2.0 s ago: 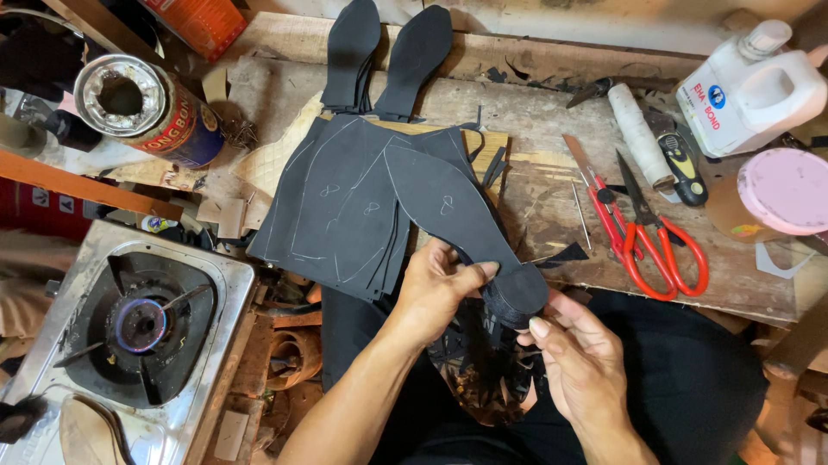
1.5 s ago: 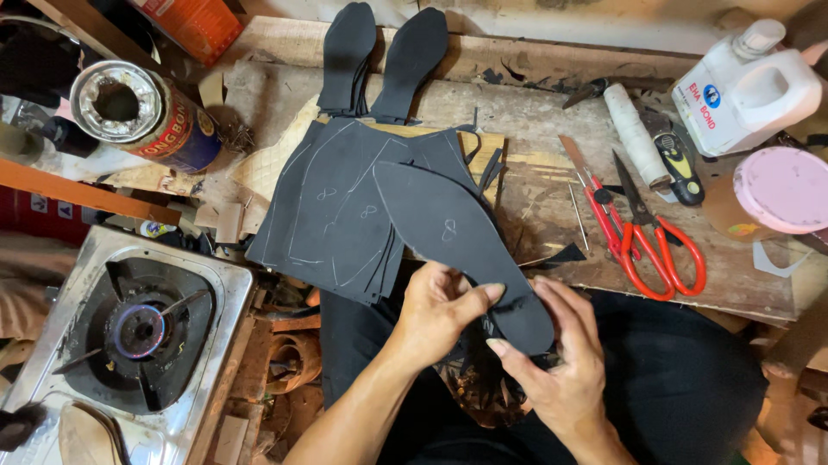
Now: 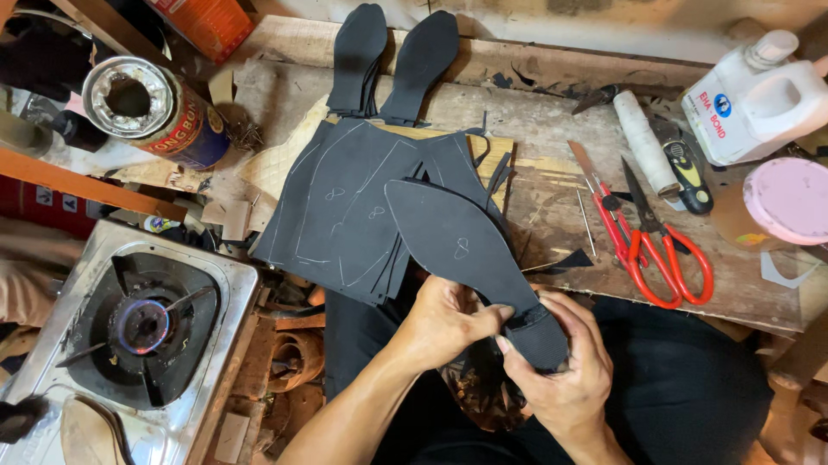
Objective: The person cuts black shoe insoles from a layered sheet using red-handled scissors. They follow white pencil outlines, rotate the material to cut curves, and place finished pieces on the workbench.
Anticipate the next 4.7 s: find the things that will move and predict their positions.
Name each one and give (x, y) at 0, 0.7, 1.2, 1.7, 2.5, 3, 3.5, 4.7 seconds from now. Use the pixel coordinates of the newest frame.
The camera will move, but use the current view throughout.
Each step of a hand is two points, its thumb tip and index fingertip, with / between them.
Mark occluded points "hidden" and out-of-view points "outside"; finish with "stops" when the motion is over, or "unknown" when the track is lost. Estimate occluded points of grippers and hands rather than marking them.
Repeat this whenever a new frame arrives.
cut black insole marked 8: (457, 245) (463, 237) (453, 226) (459, 209) (460, 180) (436, 199) (423, 210) (425, 228)
unfinished black pointed shoe: (523, 316) (548, 312) (530, 300) (558, 281) (476, 154) (424, 110) stops
black heel block: (540, 341) (560, 349) (645, 273) (746, 251) (798, 245) stops
red-handled scissors: (657, 238) (657, 238) (657, 238) (657, 238) (657, 238) (666, 200) (651, 245) (531, 320)
left hand: (507, 315)/(512, 286) (511, 303)/(511, 275) (499, 282)/(494, 253) (506, 261)/(506, 242) (470, 250)/(459, 269) (481, 234)/(490, 240) (486, 229)/(496, 223) (490, 244)/(500, 243)
right hand: (504, 339)/(545, 298) (514, 343)/(562, 302) (609, 280)/(642, 262) (717, 265)/(776, 264) (533, 237)/(551, 212) (667, 232)/(691, 220) (630, 302)/(644, 270) (502, 342)/(510, 336)

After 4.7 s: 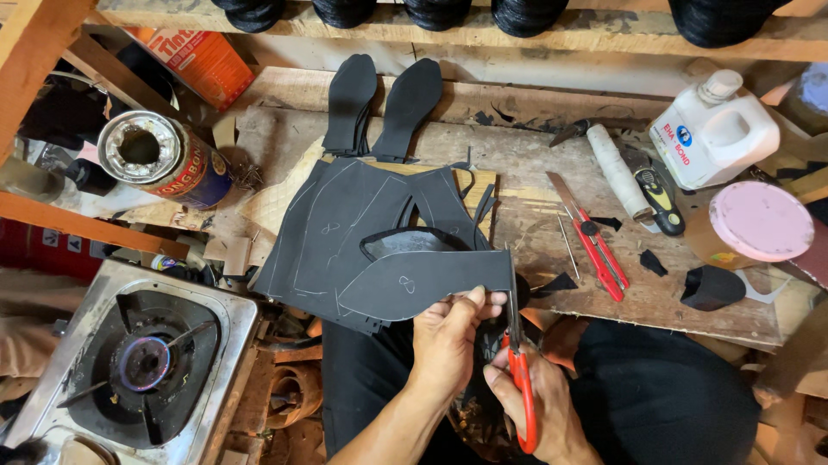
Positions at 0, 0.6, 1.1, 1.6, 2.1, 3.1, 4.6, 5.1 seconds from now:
cut black insole marked 8: (422, 283) (417, 282) (471, 297) (533, 198) (533, 187) stops
unfinished black pointed shoe: (414, 242) (414, 242) (414, 242) (414, 242) (414, 242) (542, 214) (617, 219) (617, 219)
red-handled scissors: (516, 351) (521, 352) (567, 323) (605, 230) (589, 260) (574, 268) (534, 354) (530, 364)
black sheet with one insole outline: (441, 204) (441, 204) (441, 204) (441, 204) (441, 204) (441, 204) (441, 328) (412, 262)
left hand: (476, 292)/(484, 290) (469, 292)/(480, 290) (500, 365)/(512, 361) (474, 400)/(477, 396) (487, 405)/(490, 396) (477, 407)/(473, 373) (401, 321)/(417, 291) (412, 314)/(401, 270)
right hand: (491, 373)/(498, 367) (492, 366)/(502, 372) (536, 349)/(535, 341) (575, 242)/(587, 244) (565, 261)/(584, 271) (558, 278)/(585, 258) (504, 401)/(509, 362) (505, 408)/(522, 395)

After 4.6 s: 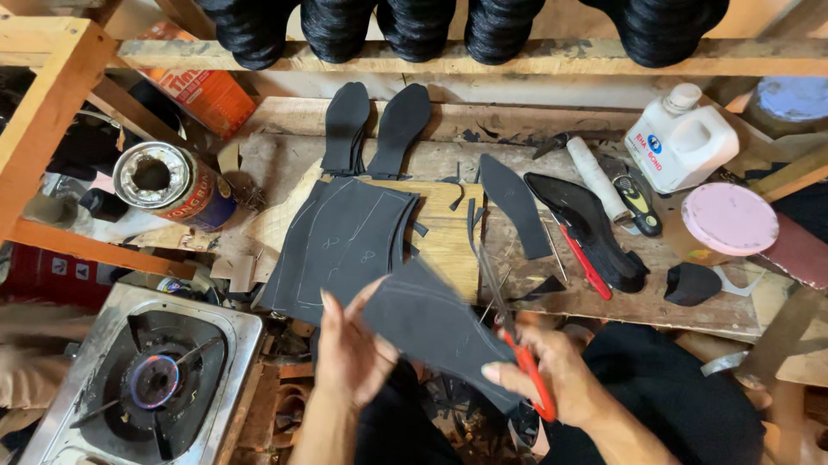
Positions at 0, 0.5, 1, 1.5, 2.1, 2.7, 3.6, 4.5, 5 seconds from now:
red-handled scissors: (514, 342) (511, 353) (496, 384) (498, 382) (501, 391) (494, 383) (510, 382) (527, 395) (525, 408)
black sheet with one insole outline: (433, 325) (405, 268) (400, 260) (407, 263) (406, 268) (422, 276) (441, 284) (449, 292) (446, 295)
left hand: (398, 311)/(411, 288) (407, 306)/(397, 271) (418, 315)/(396, 265) (421, 315)/(401, 263) (419, 319)/(399, 271) (433, 333)/(413, 273) (440, 332)/(421, 263) (448, 324)/(437, 281) (450, 326)/(437, 292)
right hand: (486, 378)/(491, 346) (490, 388)/(505, 379) (492, 418)/(493, 403) (486, 418)/(493, 409) (495, 421)/(512, 421) (482, 410)/(490, 413) (494, 405)/(498, 404) (497, 406)/(495, 393) (487, 408)/(493, 403)

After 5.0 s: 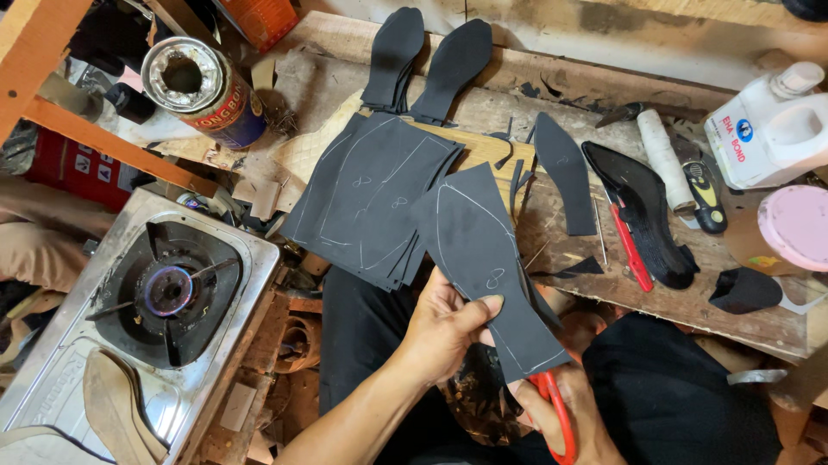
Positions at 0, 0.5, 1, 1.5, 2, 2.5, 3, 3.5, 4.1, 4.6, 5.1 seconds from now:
red-handled scissors: (550, 390) (545, 403) (547, 421) (537, 368) (531, 360) (538, 339) (552, 317) (557, 323) (562, 316) (563, 320) (566, 312)
black sheet with one insole outline: (485, 265) (475, 276) (478, 295) (484, 302) (481, 307) (486, 297) (504, 290) (501, 296) (510, 309) (511, 310) (515, 322)
left hand: (494, 300)/(484, 261) (480, 286)/(467, 255) (480, 305)/(472, 264) (487, 311)/(479, 272) (476, 299)/(472, 254) (484, 284)/(483, 231) (504, 255)/(502, 213) (504, 260)/(503, 211) (514, 276)/(517, 226) (515, 269)/(519, 231) (526, 272)/(531, 242)
right hand: (511, 383)/(515, 379) (507, 374)/(513, 369) (509, 370)/(500, 367) (505, 367)/(497, 348) (523, 375)/(511, 363) (526, 359)/(522, 359) (533, 334)/(529, 329) (540, 347)/(549, 357) (545, 337)/(537, 324) (546, 343)/(558, 351) (550, 333)/(536, 313)

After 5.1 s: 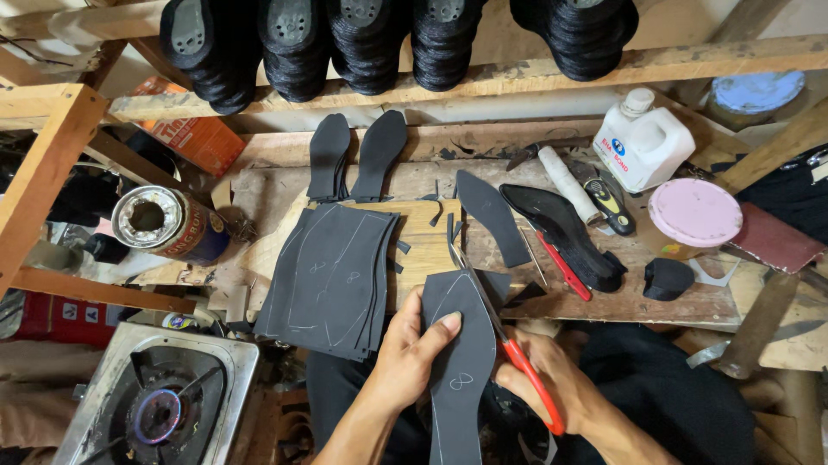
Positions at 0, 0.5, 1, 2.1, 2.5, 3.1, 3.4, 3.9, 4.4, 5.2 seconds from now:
red-handled scissors: (507, 344) (504, 343) (501, 341) (516, 343) (530, 357) (513, 335) (506, 331) (514, 341) (518, 353) (526, 369)
black sheet with one insole outline: (459, 366) (442, 363) (449, 372) (429, 377) (417, 381) (413, 294) (406, 293) (403, 288) (401, 287) (407, 284)
left hand: (456, 318)/(457, 289) (444, 315)/(446, 288) (452, 323)/(457, 299) (450, 332)/(461, 302) (447, 344)/(464, 315) (466, 296)/(457, 274) (458, 287)/(448, 271) (459, 293)/(455, 274) (455, 300)/(453, 281) (457, 311)/(455, 287)
right hand: (496, 368)/(484, 351) (498, 373)/(502, 382) (490, 367)/(475, 343) (512, 374)/(521, 371) (527, 385)/(538, 381) (498, 356)/(503, 359) (490, 353)/(491, 358) (506, 366)/(509, 372) (511, 381)/(519, 382) (521, 397)/(529, 392)

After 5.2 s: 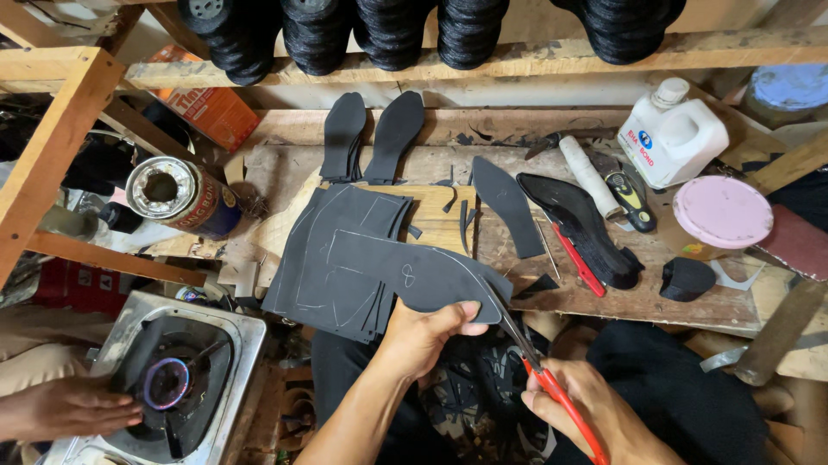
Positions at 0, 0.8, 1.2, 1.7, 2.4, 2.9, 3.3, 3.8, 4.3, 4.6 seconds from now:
red-handled scissors: (537, 371) (532, 363) (536, 365) (531, 355) (533, 365) (522, 356) (525, 361) (521, 352) (523, 358) (523, 365)
black sheet with one insole outline: (418, 274) (432, 268) (434, 267) (444, 276) (453, 283) (459, 297) (459, 301) (468, 322) (468, 327) (466, 329)
left hand: (470, 306)/(468, 280) (481, 316)/(485, 297) (476, 319)/(484, 298) (472, 301)/(453, 258) (477, 314)/(465, 265) (473, 305)/(457, 251) (471, 312)/(459, 258) (468, 298)/(457, 253) (466, 301)/(457, 258) (446, 277)/(432, 235)
right hand: (530, 399)/(539, 395) (518, 387)/(530, 389) (526, 389)/(550, 395) (524, 386)/(534, 400) (521, 386)/(530, 395) (515, 381)/(519, 384) (513, 380)/(522, 390) (515, 377)/(521, 372) (503, 373)/(496, 370) (503, 377)/(500, 368)

